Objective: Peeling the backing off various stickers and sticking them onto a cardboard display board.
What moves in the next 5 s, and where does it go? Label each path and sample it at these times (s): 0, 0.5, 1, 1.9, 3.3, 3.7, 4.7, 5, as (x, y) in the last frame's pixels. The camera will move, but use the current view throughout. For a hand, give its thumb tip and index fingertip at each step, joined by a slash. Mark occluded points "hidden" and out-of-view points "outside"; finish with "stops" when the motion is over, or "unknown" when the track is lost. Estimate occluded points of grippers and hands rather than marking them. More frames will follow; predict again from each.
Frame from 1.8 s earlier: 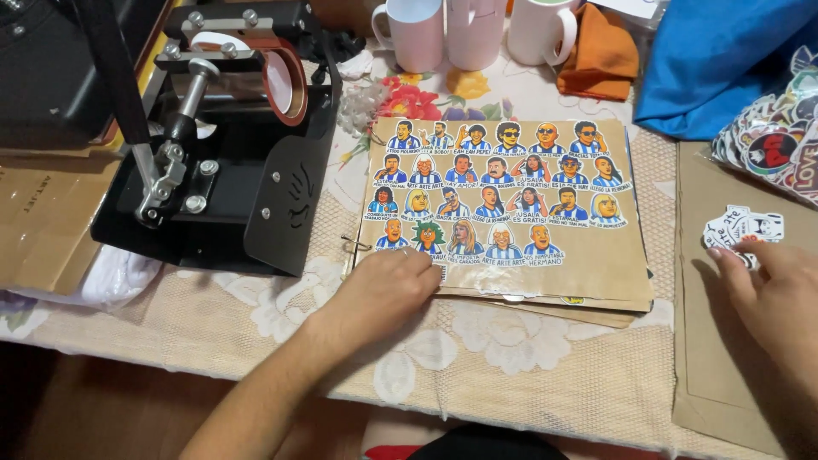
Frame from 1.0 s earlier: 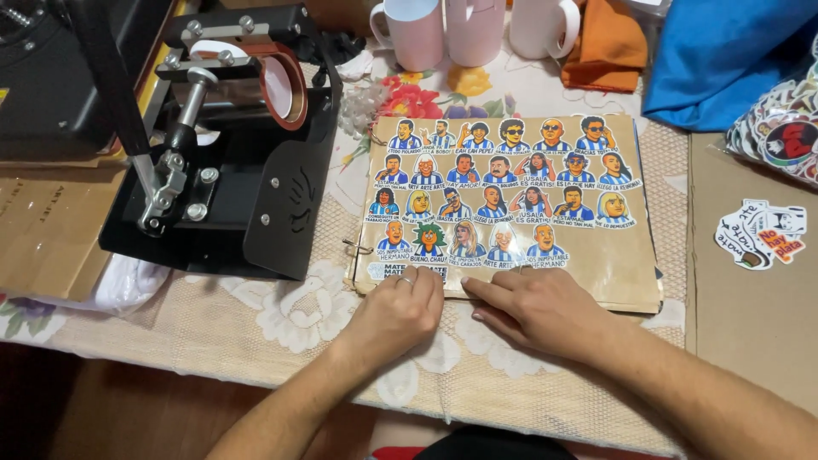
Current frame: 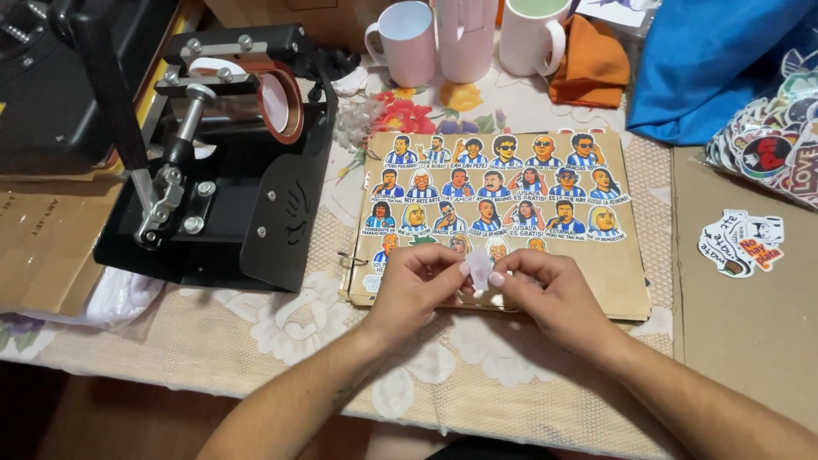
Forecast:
MATE MATE MATE text sticker: (478, 267) (476, 266) (478, 269) (475, 271) (731, 241) stops
MATE MATE MATE text sticker: (373, 284) (373, 284) (373, 284) (373, 284) (373, 284) (386, 288) (496, 259) (504, 253)
left hand: (469, 266)/(476, 265) (472, 270)/(485, 282) (479, 274)/(490, 297) (461, 267)/(475, 284) (371, 297)/(382, 297) (386, 300)/(389, 289) (489, 261)/(491, 258) (493, 251)/(505, 254)
right hand: (489, 289)/(483, 286) (496, 281)/(493, 275) (499, 275)/(489, 275) (516, 287)/(513, 290) (593, 282)/(591, 260) (465, 323)/(457, 294) (505, 270)/(501, 271) (520, 259)/(519, 253)

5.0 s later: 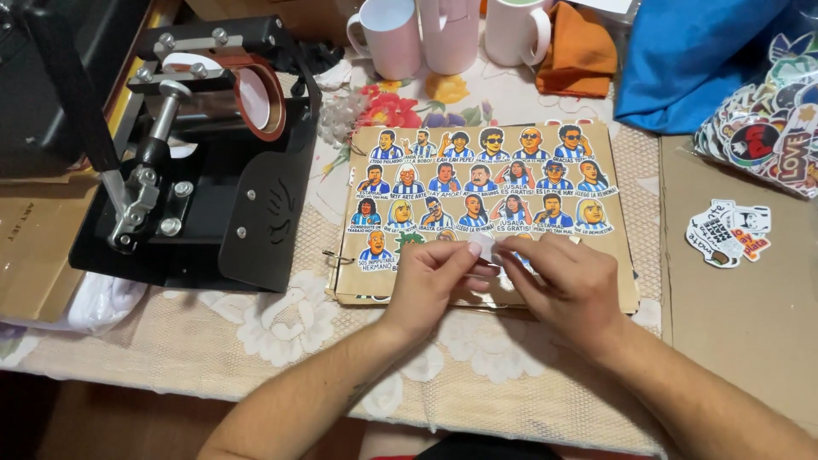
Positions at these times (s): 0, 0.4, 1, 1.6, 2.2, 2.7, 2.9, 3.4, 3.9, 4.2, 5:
MATE MATE MATE text sticker: (484, 247) (484, 248) (485, 251) (482, 254) (482, 258) (482, 259) (483, 258) (476, 251) (486, 270) (496, 284) (519, 337)
left hand: (477, 245)/(491, 247) (486, 253)/(496, 252) (473, 250)/(487, 257) (479, 259)/(488, 257) (476, 257)/(490, 268) (474, 259)/(488, 271) (473, 259)/(487, 269) (458, 246)/(474, 257) (488, 274)/(489, 269) (498, 287)/(504, 280) (516, 339)/(520, 330)
right hand: (504, 251)/(502, 246) (501, 250)/(499, 254) (513, 249)/(516, 248) (497, 262)/(490, 260) (496, 260)/(493, 260) (501, 253)/(498, 258) (505, 250)/(503, 257) (558, 213)/(549, 221) (535, 247)/(508, 263) (580, 265)/(559, 246) (536, 350)/(541, 353)

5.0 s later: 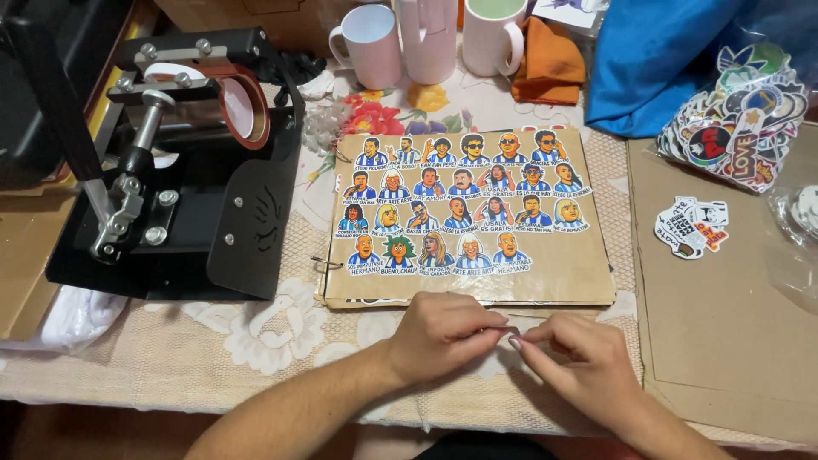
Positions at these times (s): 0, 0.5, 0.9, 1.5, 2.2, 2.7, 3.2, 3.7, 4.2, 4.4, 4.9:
MATE MATE MATE text sticker: (506, 330) (684, 223) stops
left hand: (503, 332)/(507, 324) (504, 337)/(511, 333) (522, 327)/(524, 286) (533, 343)/(548, 325) (488, 327)/(513, 319) (472, 336)/(473, 332) (301, 102)/(316, 95) (307, 110)/(318, 103) (296, 108)/(310, 102) (309, 100)/(311, 91) (500, 283)/(500, 202)
right hand: (522, 343)/(527, 345) (690, 238)/(709, 237) (531, 288)/(511, 255) (569, 280)/(494, 258) (609, 269)/(506, 254) (587, 269)/(496, 262) (563, 312)/(526, 292) (540, 328)/(521, 322) (521, 245)/(510, 228) (522, 262)/(514, 227) (516, 261)/(514, 231)

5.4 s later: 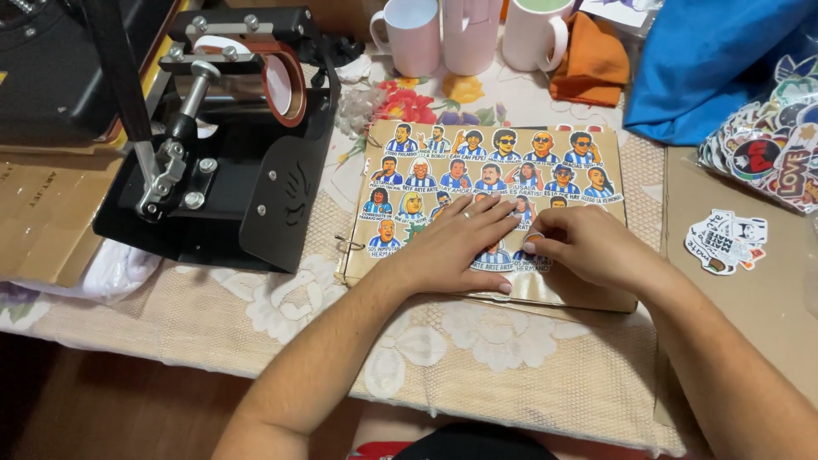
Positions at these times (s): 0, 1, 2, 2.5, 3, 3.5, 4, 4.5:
bald man 'Hermano' sticker: (530, 256) (537, 241) (512, 228) (507, 236) stops
left hand: (517, 294)/(526, 217) (515, 285)/(522, 217) (512, 247)/(492, 227) (506, 245)/(486, 229) (508, 247)/(493, 246) stops
right hand: (527, 244)/(534, 247) (540, 241)/(548, 228) (525, 250)/(532, 225) (515, 255)/(513, 241) (515, 256)/(507, 250) stops

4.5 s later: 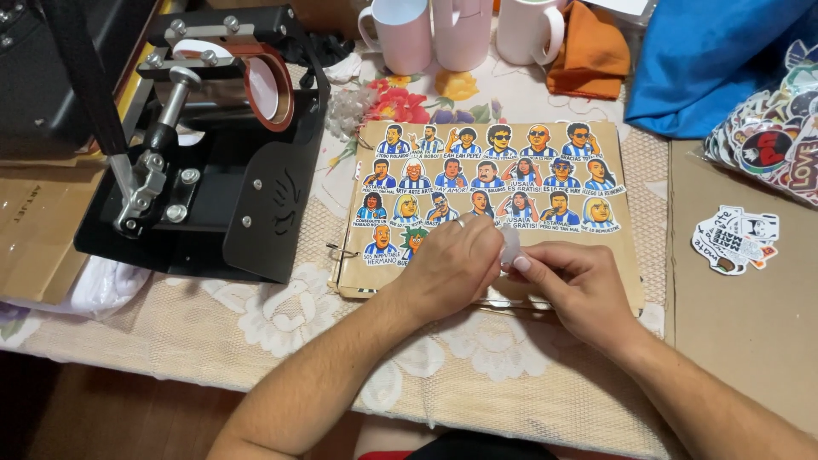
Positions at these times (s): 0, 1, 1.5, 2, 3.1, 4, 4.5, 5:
bald man 'Hermano' sticker: (509, 245) (505, 246) (505, 245) (505, 245) (559, 165) (520, 93) stops
left hand: (503, 254)/(488, 252) (500, 247)/(491, 254) (499, 241)/(490, 249) (497, 241)/(491, 248) (476, 234)/(497, 212) (497, 252)/(493, 250) (484, 233)/(494, 212) (496, 283)/(493, 207)
right hand: (517, 260)/(503, 258) (522, 256)/(505, 262) (523, 256)/(506, 259) (525, 254)/(508, 258) (565, 166)/(560, 156) (498, 254)/(493, 232) (559, 215)/(550, 204) (510, 249)/(505, 224)

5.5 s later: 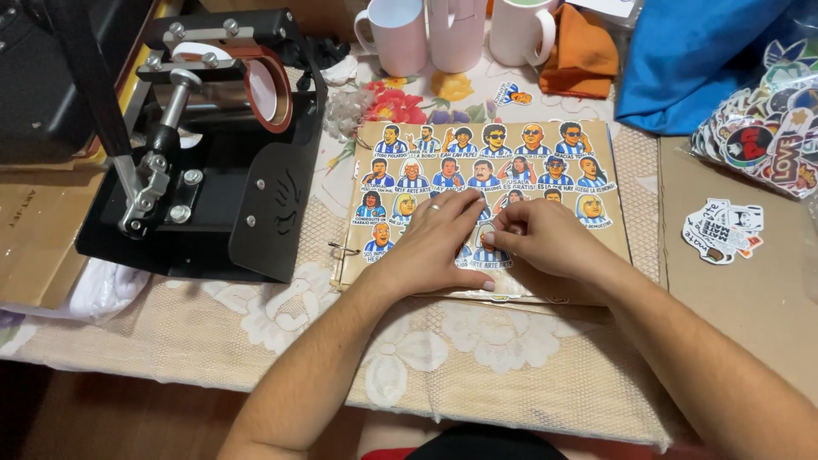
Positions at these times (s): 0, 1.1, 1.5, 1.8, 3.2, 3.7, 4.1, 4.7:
white-haired 'Arte Arte Arte' sticker: (487, 250) (490, 249) (490, 249) (493, 256) (508, 236) (508, 235) (511, 242) hidden
left hand: (494, 288)/(482, 205) (497, 284)/(481, 206) (496, 286)/(481, 205) (497, 290)/(482, 207) (504, 246)/(504, 267) (505, 247)/(501, 267) (497, 251)/(494, 267) (492, 112)/(497, 115)
right hand: (497, 237)/(495, 236) (501, 236)/(499, 241) (503, 237)/(502, 241) (500, 242)/(500, 246) (520, 240)/(518, 238) (523, 227)/(519, 230) (593, 188)/(560, 209) (567, 203)/(546, 194)

